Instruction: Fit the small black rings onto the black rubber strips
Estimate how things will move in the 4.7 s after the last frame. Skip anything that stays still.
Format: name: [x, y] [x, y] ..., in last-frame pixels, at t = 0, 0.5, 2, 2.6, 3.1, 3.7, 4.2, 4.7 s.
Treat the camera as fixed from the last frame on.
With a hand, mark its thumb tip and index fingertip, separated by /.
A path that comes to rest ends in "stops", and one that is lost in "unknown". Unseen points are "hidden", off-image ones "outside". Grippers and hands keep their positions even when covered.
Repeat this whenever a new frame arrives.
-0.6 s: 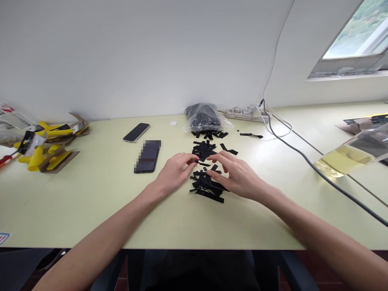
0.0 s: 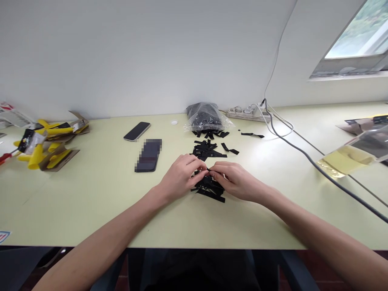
black rubber strip: hidden hidden hidden [201, 156] [210, 166] [208, 173] stops
left hand: [206, 171]/[205, 171] [204, 172]/[206, 177] [206, 170]/[202, 177] [198, 158]/[201, 153] [207, 170]/[210, 167] [206, 175]/[207, 180] [205, 177]/[200, 185] [204, 173]/[195, 183]
right hand: [212, 172]/[219, 182] [211, 173]/[220, 182] [212, 176]/[230, 180] [212, 165]/[215, 170] [212, 169]/[214, 175] [213, 176]/[212, 183] [212, 177]/[215, 185] [213, 173]/[214, 179]

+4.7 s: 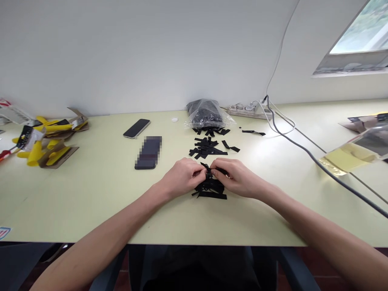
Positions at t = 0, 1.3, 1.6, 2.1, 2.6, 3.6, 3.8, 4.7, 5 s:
black rubber strip: hidden [213, 157] [216, 156] [208, 164] [207, 167] [207, 164] [207, 169] hidden hidden
left hand: [205, 170]/[196, 181] [208, 171]/[209, 169] [208, 171]/[209, 168] [206, 169]/[210, 170] [205, 169]/[207, 175] [207, 173]/[212, 162] [206, 172]/[201, 176] [209, 174]/[210, 170] [208, 173]/[211, 171]
right hand: [214, 170]/[215, 177] [217, 157]/[217, 160] [221, 154]/[221, 160] [210, 166]/[211, 171] [210, 168]/[210, 172] [213, 169]/[211, 173] [212, 170]/[211, 174] [219, 158]/[212, 157] [220, 157]/[218, 159]

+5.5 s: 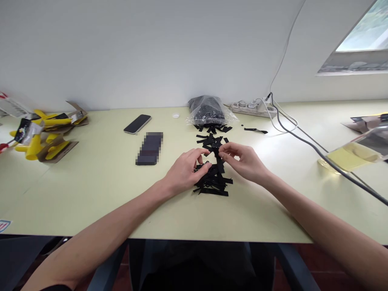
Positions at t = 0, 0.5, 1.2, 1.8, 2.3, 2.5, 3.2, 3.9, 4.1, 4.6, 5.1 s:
black rubber strip: [219, 160] [211, 159] [214, 161] [213, 164] [212, 164] [212, 164] [211, 167] hidden hidden hidden hidden
black rubber strip: hidden hidden hidden hidden hidden hidden hidden [218, 148] [220, 148] [226, 147] [212, 157]
left hand: [211, 164]/[211, 154] [212, 162]/[208, 165] [209, 165]/[210, 161] [210, 169]/[212, 170] [208, 167]/[211, 173] [208, 167]/[206, 177] [209, 171]/[217, 164] [212, 166]/[213, 161] [214, 169]/[214, 164] [210, 166]/[213, 155] [210, 159]/[213, 159]
right hand: [220, 153]/[219, 155] [210, 167]/[214, 173] [214, 167]/[231, 173] [213, 170]/[226, 178] [213, 170]/[224, 178] [213, 170]/[224, 179] [215, 173]/[228, 179] [223, 149]/[220, 147] [224, 148]/[222, 151] [226, 144]/[229, 149] [218, 151]/[218, 162]

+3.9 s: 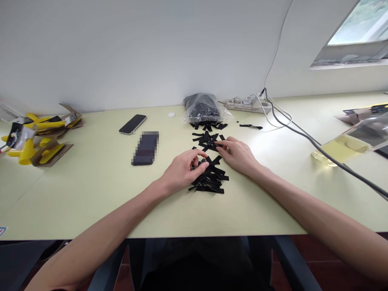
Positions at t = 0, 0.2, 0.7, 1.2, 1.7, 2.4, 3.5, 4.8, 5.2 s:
black rubber strip: [213, 145] [216, 145] [221, 143] [208, 155] [208, 156] [206, 161] [205, 165] hidden hidden
left hand: [208, 163]/[208, 158] [209, 166]/[210, 161] [205, 163]/[208, 152] [205, 157]/[208, 156] [205, 166]/[201, 174] [204, 164]/[206, 165] [204, 166]/[199, 172] [205, 162]/[209, 161] [205, 162]/[209, 158]
right hand: [219, 146]/[216, 144] [220, 145]/[218, 148] [220, 141]/[224, 146] [212, 148]/[213, 159] [207, 162]/[219, 168] [210, 163]/[211, 171] [208, 166]/[221, 174] [217, 147]/[212, 162] [212, 160]/[216, 168]

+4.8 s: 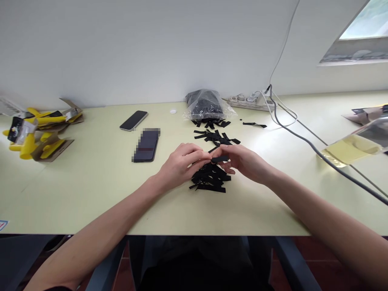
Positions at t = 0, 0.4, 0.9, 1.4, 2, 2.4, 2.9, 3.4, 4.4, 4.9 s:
black rubber strip: [220, 159] [212, 160] [211, 155] [209, 157] [210, 156] [209, 158] hidden hidden hidden hidden
black rubber strip: hidden hidden hidden hidden hidden hidden [219, 142] [226, 132] [208, 156] [211, 154]
left hand: [206, 161]/[211, 160] [207, 161]/[211, 157] [210, 167]/[215, 162] [206, 160]/[210, 160] [207, 163]/[207, 158] [206, 164]/[200, 168] [209, 165]/[208, 161] [208, 164]/[209, 161] [206, 158]/[210, 163] [206, 163]/[208, 166]
right hand: [219, 145]/[213, 161] [214, 159]/[218, 167] [212, 152]/[219, 163] [211, 160]/[210, 165] [215, 157]/[214, 163] [211, 163]/[218, 170] [221, 144]/[217, 142] [225, 138]/[227, 142] [210, 161]/[210, 166] [218, 155]/[220, 161]

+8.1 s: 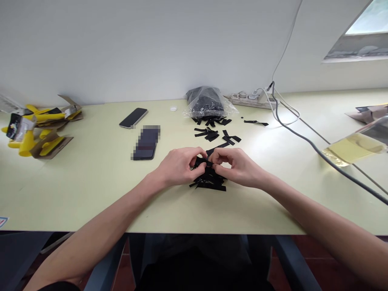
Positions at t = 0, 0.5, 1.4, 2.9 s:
left hand: [202, 165]/[205, 160] [203, 165]/[189, 166] [208, 152]/[206, 158] [204, 156]/[209, 161]
right hand: [216, 166]/[217, 170] [213, 160]/[218, 164] [209, 159]/[207, 160] [210, 160]/[211, 167]

